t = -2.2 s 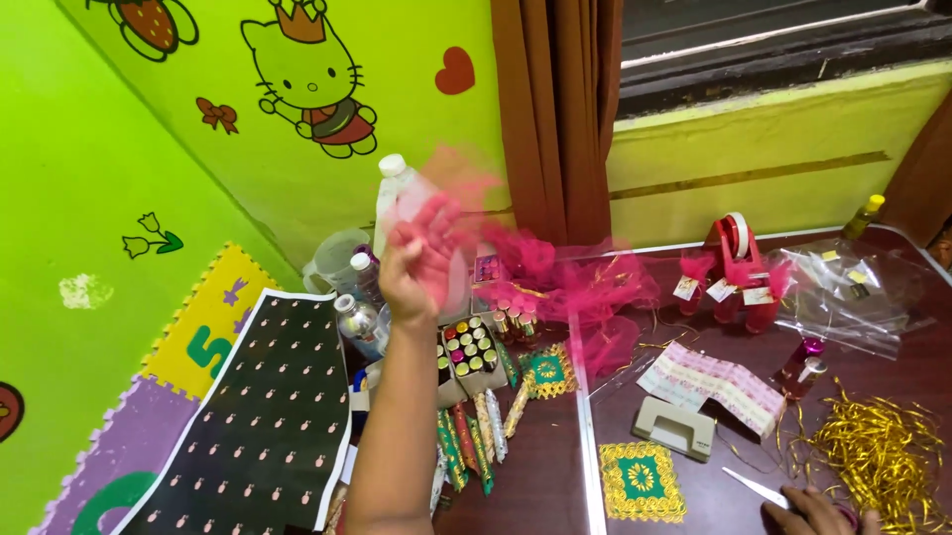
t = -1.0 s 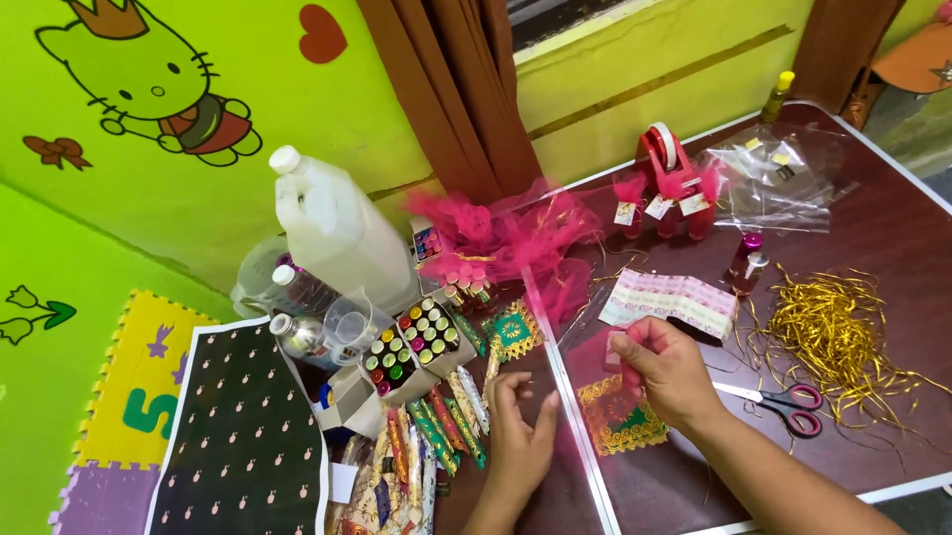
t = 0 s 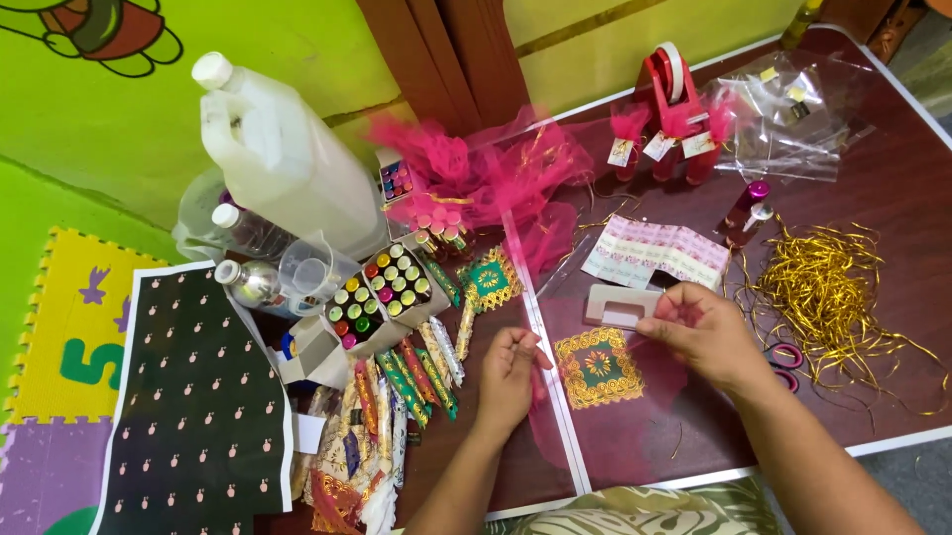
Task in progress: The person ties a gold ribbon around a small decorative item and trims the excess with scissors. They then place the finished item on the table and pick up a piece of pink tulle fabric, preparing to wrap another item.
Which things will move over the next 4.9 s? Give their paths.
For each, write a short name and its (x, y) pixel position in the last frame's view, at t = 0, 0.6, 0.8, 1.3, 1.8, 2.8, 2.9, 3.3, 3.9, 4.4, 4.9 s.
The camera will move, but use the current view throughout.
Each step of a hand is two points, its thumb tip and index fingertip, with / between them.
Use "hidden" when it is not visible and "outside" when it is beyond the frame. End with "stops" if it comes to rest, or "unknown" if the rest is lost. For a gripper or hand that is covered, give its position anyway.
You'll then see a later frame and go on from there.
sheer pink tulle piece: (610, 379) (600, 356) (588, 365) (597, 377) (600, 384) (591, 377) stops
small silver-capped bottle: (750, 224) (750, 224) (750, 224) (750, 224) (750, 224) (750, 224) (750, 224) (758, 234) (590, 359) stops
left hand: (527, 336)/(536, 342) (574, 383)/(586, 377) (595, 393)/(600, 381) (606, 415)/(599, 357) (605, 418)/(582, 354) (528, 361)/(527, 345) (529, 362)/(530, 348) (523, 360)/(526, 351) (508, 354)/(510, 346) (512, 357)/(510, 348) (574, 415)/(568, 404)
right hand: (637, 325)/(654, 317) (613, 374)/(615, 369) (601, 397)/(596, 367) (623, 432)/(607, 391) (641, 434)/(623, 384) (736, 264)/(762, 227) (734, 237)/(776, 208) (744, 239)/(792, 210) (590, 370)/(589, 347) (604, 381)/(611, 330) (639, 331)/(626, 308)

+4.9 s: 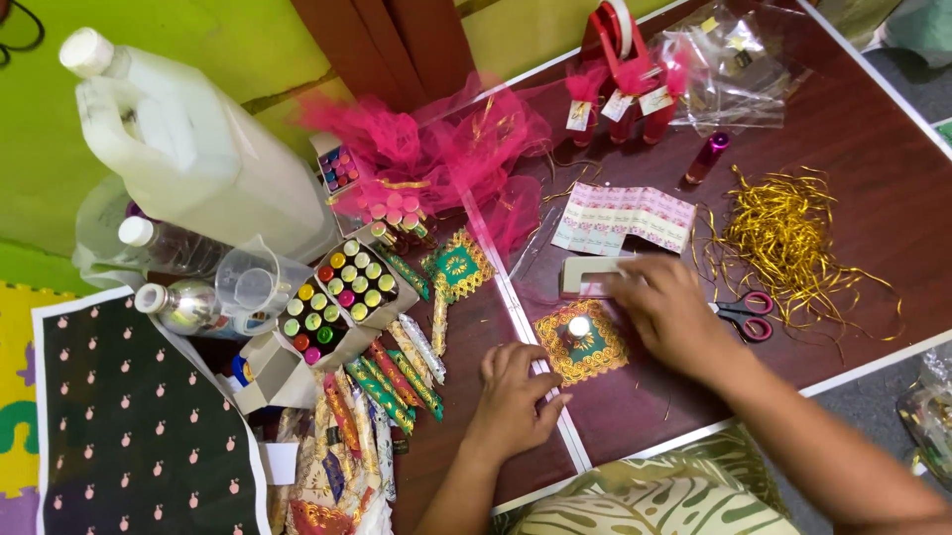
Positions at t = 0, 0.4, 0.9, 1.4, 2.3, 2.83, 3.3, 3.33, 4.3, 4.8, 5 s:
sheer pink tulle piece: (588, 364) (588, 364) (584, 351) stops
beige hole punch: (598, 276) (585, 261) (598, 220) stops
pink and white patterned sheet: (625, 218) (639, 214) (640, 190) stops
left hand: (567, 398)/(559, 386) (571, 409)/(560, 398) (577, 415)/(567, 397) (576, 412)/(566, 379) (541, 384)/(518, 347) (522, 359)/(512, 346) (506, 339)/(508, 337) (505, 337)/(507, 336) (495, 319)/(496, 318) (491, 328)/(492, 335) (496, 340)/(494, 345)
right hand: (621, 302)/(606, 280) (573, 269)/(565, 254) (564, 299)/(556, 286) (573, 261)/(568, 242) (622, 355)/(634, 301) (733, 376)/(726, 357) (801, 390)/(786, 389) (792, 389)/(778, 388) unknown

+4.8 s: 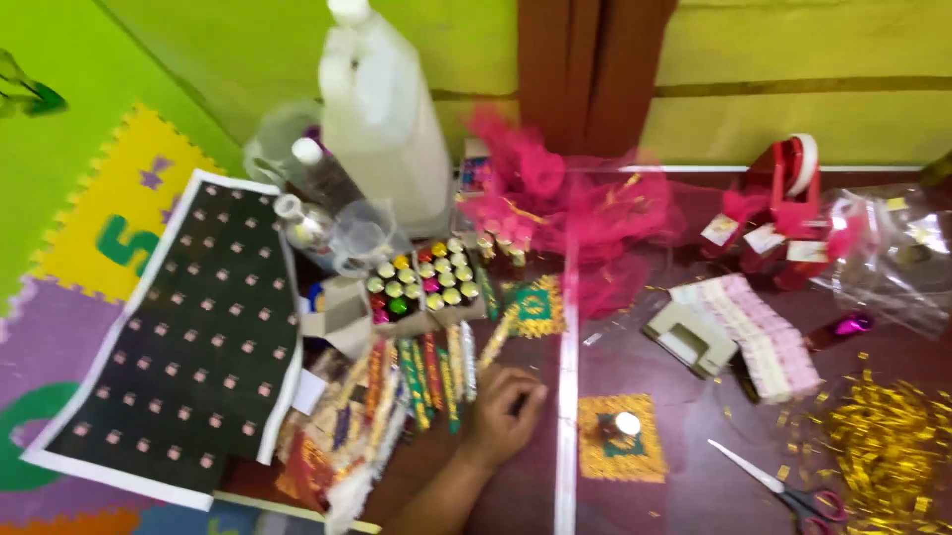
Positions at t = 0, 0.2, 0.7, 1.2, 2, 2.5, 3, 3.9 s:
left hand: (542, 392)/(539, 397) (542, 405)/(537, 408) (472, 390)/(473, 377) (526, 394)/(519, 378) (575, 412)/(573, 403) (563, 442)/(555, 429) (517, 475)/(517, 463) outside

